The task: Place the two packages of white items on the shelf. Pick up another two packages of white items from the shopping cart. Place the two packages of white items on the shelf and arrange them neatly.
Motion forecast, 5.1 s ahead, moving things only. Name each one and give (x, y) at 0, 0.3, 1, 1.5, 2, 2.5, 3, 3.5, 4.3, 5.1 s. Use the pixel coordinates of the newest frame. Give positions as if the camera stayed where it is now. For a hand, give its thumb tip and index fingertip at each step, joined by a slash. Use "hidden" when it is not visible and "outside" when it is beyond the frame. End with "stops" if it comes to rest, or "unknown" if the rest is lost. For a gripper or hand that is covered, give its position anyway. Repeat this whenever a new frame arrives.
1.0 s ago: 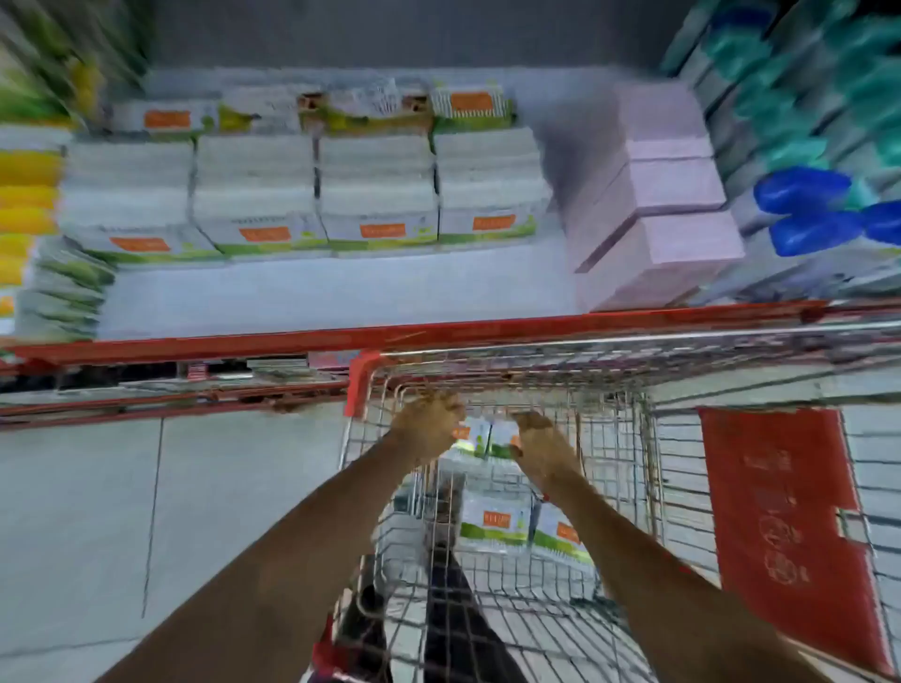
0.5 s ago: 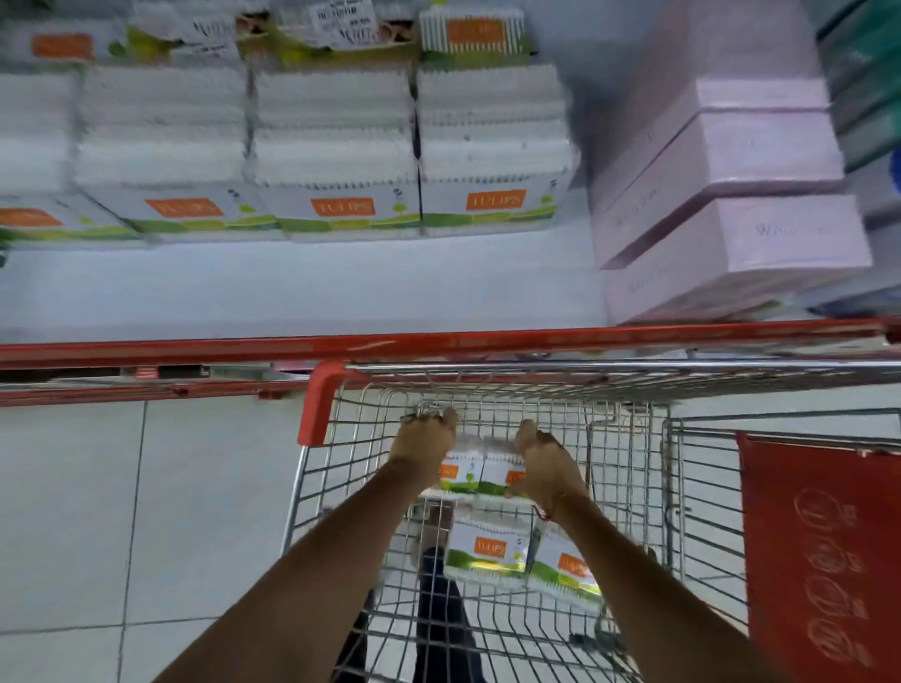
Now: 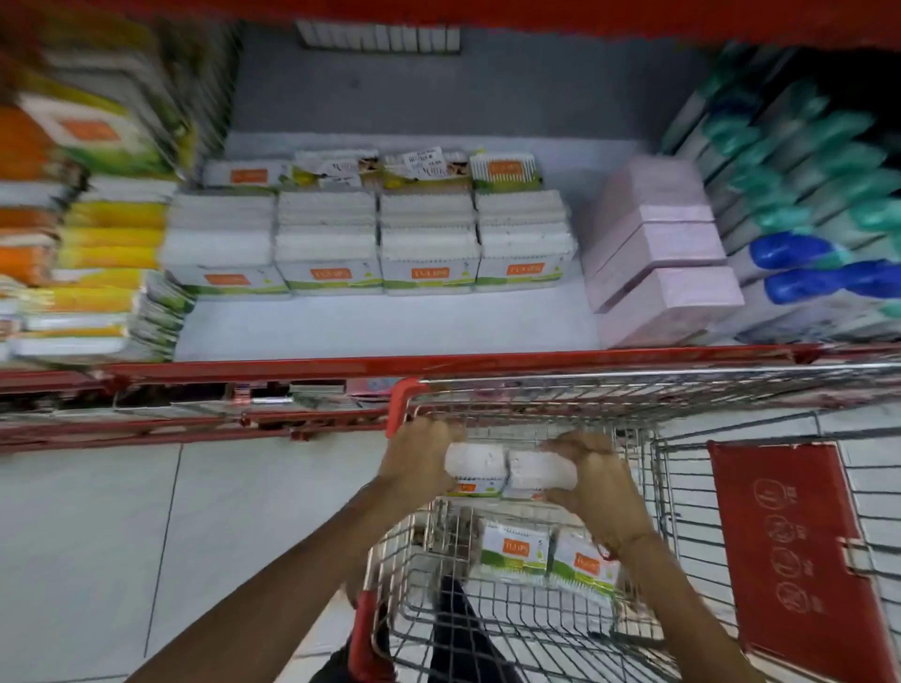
white Tulips cotton swab pack: (476, 469) (391, 372) (247, 326) (211, 324) (211, 324) (211, 324) (211, 324) (211, 324) (211, 324) (220, 296)
white Tulips cotton swab pack: (539, 475) (493, 375) (321, 322) (322, 318) (319, 322) (319, 322) (319, 322) (319, 322) (319, 322) (319, 292)
white Tulips cotton swab pack: (512, 551) (512, 551) (512, 551) (512, 551) (512, 551) (520, 563) (474, 509) (450, 320) (426, 324) (439, 325)
white Tulips cotton swab pack: (584, 566) (584, 566) (584, 566) (584, 566) (584, 566) (566, 574) (536, 504) (542, 311) (545, 320) (539, 321)
left hand: (454, 482)/(462, 444) (371, 400)/(371, 340) (209, 349)/(208, 289) (314, 346)/(318, 321) (499, 477)/(504, 469) (501, 554)/(505, 513) (454, 516)/(461, 476) (413, 346)/(427, 282) (317, 314)/(300, 321) (209, 292)/(216, 308)
right hand: (541, 500)/(542, 448) (487, 406)/(494, 338) (306, 349)/(312, 285) (369, 343)/(370, 332) (553, 527)/(557, 492) (567, 571)/(572, 540) (540, 519)/(534, 472) (547, 342)/(553, 273) (445, 320)/(462, 303) (312, 285)/(324, 297)

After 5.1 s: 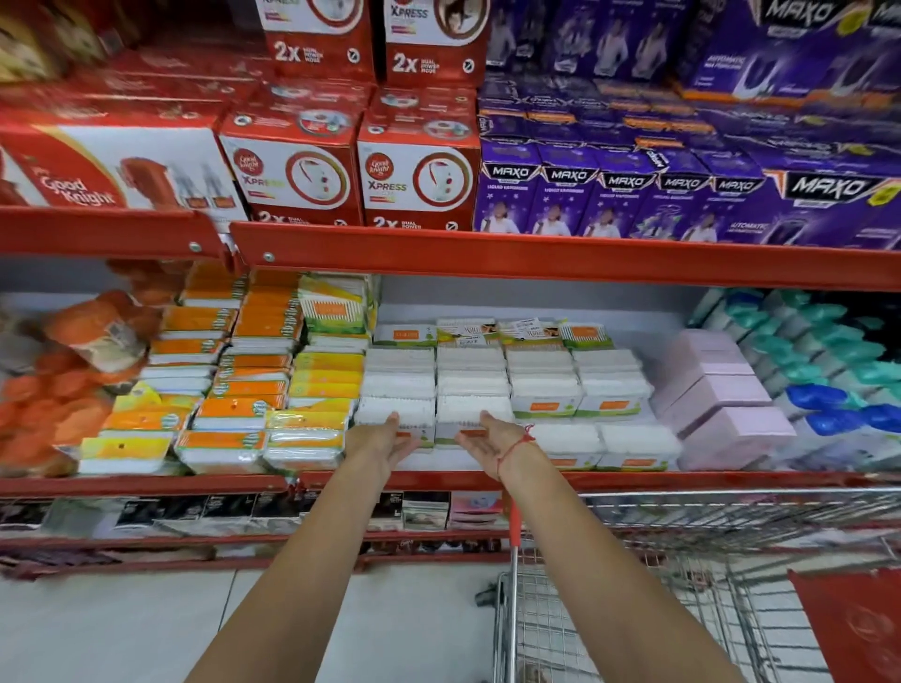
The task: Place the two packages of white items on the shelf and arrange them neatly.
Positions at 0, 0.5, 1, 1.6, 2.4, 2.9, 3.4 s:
white Tulips cotton swab pack: (566, 446) (560, 445) (550, 426) (554, 420) stops
white Tulips cotton swab pack: (638, 446) (638, 446) (627, 426) (637, 420) (622, 415) stops
left hand: (402, 417)/(391, 430) (520, 436)/(518, 470) (553, 416)/(538, 432) (531, 413)/(522, 424) (426, 438)/(406, 347) (432, 452)/(410, 345) (582, 451)/(559, 353)
right hand: (473, 414)/(470, 424) (578, 442)/(566, 468) (624, 425)/(612, 433) (609, 395)/(609, 429) (460, 439)/(455, 345) (448, 444)/(460, 344) (606, 451)/(609, 351)

